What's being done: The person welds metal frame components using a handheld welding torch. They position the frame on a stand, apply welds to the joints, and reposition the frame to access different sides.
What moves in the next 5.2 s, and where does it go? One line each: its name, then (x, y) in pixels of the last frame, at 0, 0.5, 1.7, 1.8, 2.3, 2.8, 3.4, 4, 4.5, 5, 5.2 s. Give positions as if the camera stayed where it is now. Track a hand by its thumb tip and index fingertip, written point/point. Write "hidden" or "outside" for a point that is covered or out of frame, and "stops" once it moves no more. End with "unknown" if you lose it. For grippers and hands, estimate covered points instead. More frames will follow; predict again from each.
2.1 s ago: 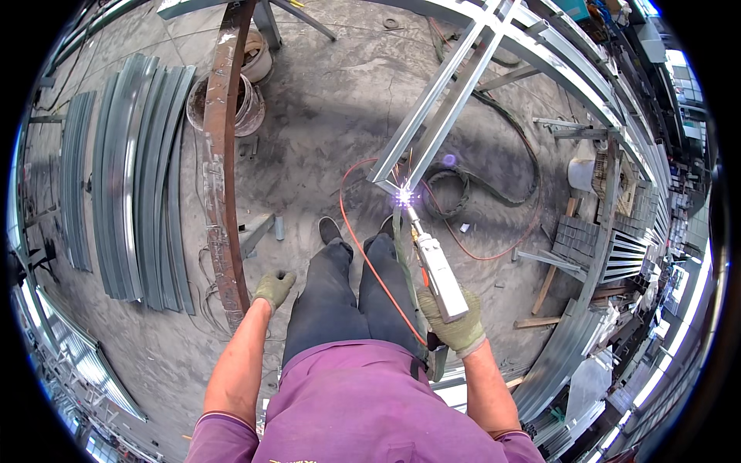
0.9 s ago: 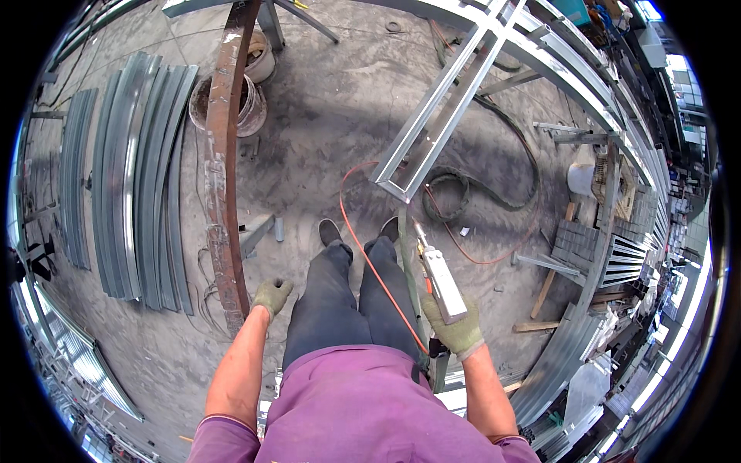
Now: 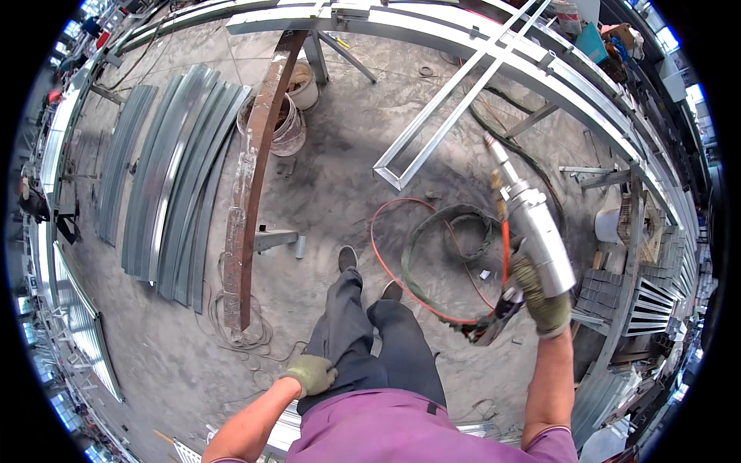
handheld welding torch: (537, 234) (526, 233) (455, 240) (452, 240) (433, 231) (428, 230) stops
left hand: (337, 373)/(324, 372) (342, 397)/(332, 397) (268, 196)/(251, 173) (268, 196)/(252, 173) (268, 190)/(254, 171) (256, 179)/(233, 157) (252, 185)/(234, 158) stops
right hand: (511, 270)/(517, 245) (512, 245)/(495, 238) (435, 247)/(436, 235) (430, 248)/(434, 234) (414, 238)/(418, 231) (407, 236)/(411, 230) stops

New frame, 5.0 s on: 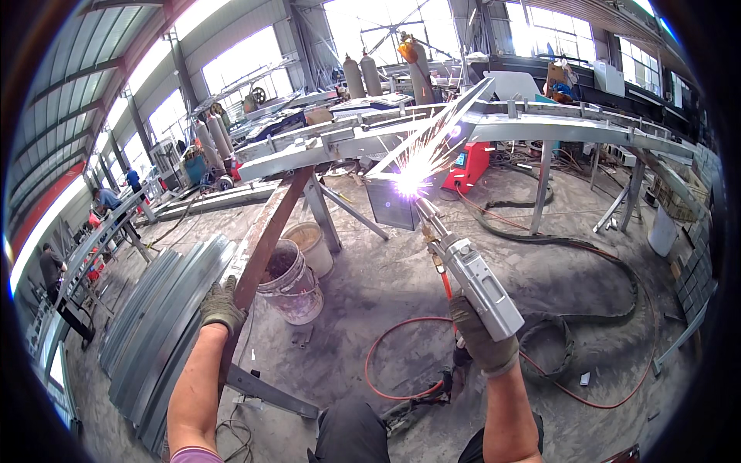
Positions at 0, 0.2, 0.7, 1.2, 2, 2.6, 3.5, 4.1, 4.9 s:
handheld welding torch: (477, 285) (479, 285) (479, 286) (481, 287) (482, 290) (482, 291) (483, 294) (484, 298) (483, 301)
right hand: (452, 312)/(454, 301) (454, 312)/(456, 302) (454, 312)/(455, 303) (456, 316)/(457, 306) (457, 320)/(456, 309) (457, 317)/(462, 306) (460, 319)/(463, 310) (461, 319)/(465, 311) (463, 326)/(465, 314)

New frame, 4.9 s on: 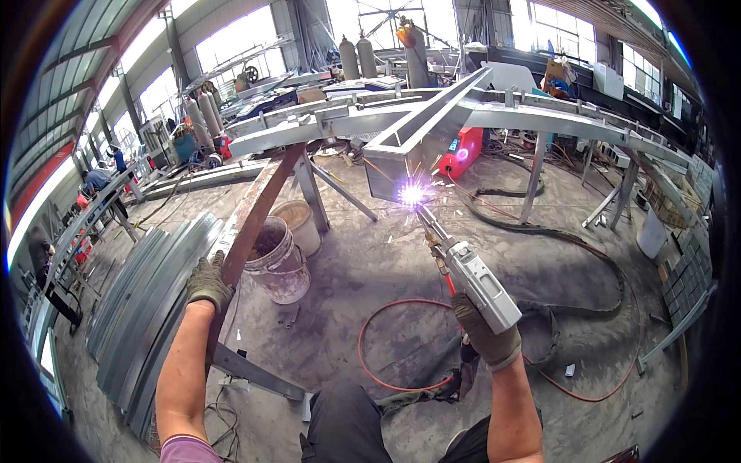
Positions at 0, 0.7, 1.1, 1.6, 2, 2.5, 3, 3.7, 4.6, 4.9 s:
handheld welding torch: (477, 282) (477, 285) (477, 287) (487, 262) (479, 262) (473, 257) (471, 258) (484, 258) (477, 259) (475, 260)
right hand: (456, 307)/(458, 295) (457, 309)/(459, 295) (456, 312)/(458, 300) (467, 284)/(471, 271) (451, 286)/(456, 276) (448, 280)/(452, 271) (446, 283)/(450, 269) (456, 280)/(460, 272) (449, 289)/(449, 274) (447, 286)/(447, 275)

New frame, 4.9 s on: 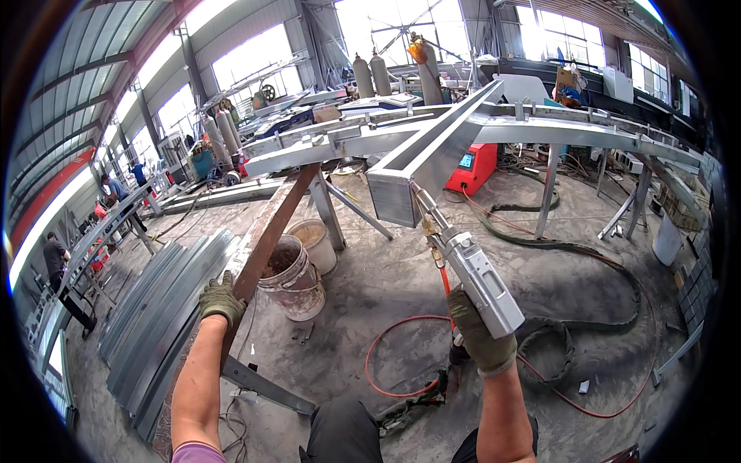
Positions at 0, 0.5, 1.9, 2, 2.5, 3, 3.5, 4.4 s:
handheld welding torch: (479, 280) (477, 281) (534, 270) (530, 272) (546, 296) (550, 310) (535, 304) (511, 316)
narrow rectangular metal frame: (453, 123) (453, 123) (453, 123) (453, 123) (475, 121) (485, 124) stops
left hand: (244, 303)/(224, 271) (245, 303)/(224, 271) (329, 258)/(320, 233) (359, 241)/(349, 216) (436, 246)/(427, 210) (260, 261)/(236, 233) (278, 266)/(262, 240) (485, 349)/(492, 345)
right hand: (451, 307)/(451, 296) (449, 306)/(452, 297) (512, 287)/(505, 288) (508, 287)/(501, 290) (516, 316)/(513, 310) (512, 336)/(516, 321) (497, 329)/(500, 320) (468, 334)/(479, 321)

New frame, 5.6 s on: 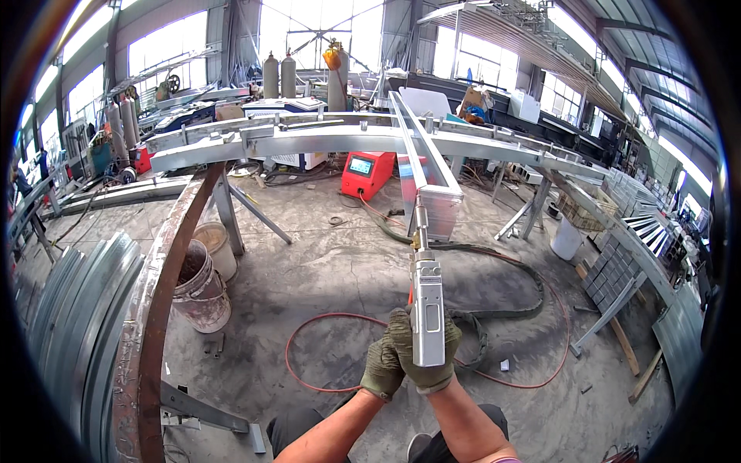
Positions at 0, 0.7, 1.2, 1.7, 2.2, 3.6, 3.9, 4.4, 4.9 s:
left hand: (411, 344)/(413, 342) (410, 348)/(412, 330) (413, 347)/(413, 331) (414, 350)/(415, 329) (413, 355)/(415, 333) (416, 357)/(416, 340) stops
right hand: (394, 323)/(404, 317) (395, 320)/(406, 316) (394, 326)/(405, 316) (396, 327)/(406, 316) (402, 324)/(407, 321) (396, 335)/(406, 324) (400, 332)/(406, 325) (403, 330)/(407, 330) (399, 338)/(409, 329)

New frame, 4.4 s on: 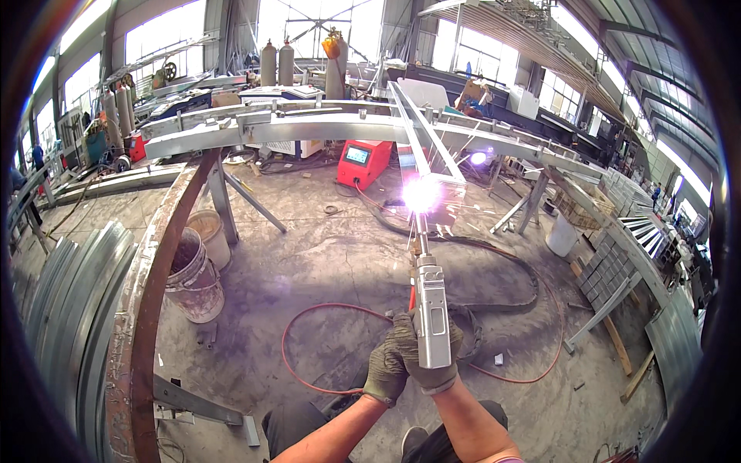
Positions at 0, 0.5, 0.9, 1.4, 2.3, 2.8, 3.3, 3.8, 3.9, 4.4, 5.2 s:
handheld welding torch: (431, 307) (431, 309) (431, 311) (431, 313) (431, 316) (430, 318) (430, 320) (431, 321) (430, 322) (429, 323) (422, 321)
left hand: (411, 352)/(414, 330) (414, 354)/(413, 346) (411, 355)/(413, 332) (412, 359)/(412, 337) (414, 362)/(414, 349) (415, 362)/(414, 352) (414, 365)/(414, 347) (414, 365)/(414, 344) (414, 365)/(413, 344) (416, 368)/(413, 360) (417, 375)/(411, 360)
right hand: (401, 322)/(405, 322) (396, 331)/(407, 322) (396, 336)/(406, 322) (395, 338)/(406, 323) (396, 341)/(403, 327) (395, 342)/(402, 329) (396, 342)/(404, 330) (397, 346)/(404, 332) (397, 345)/(405, 331) (396, 346)/(404, 336) (393, 345)/(399, 338)

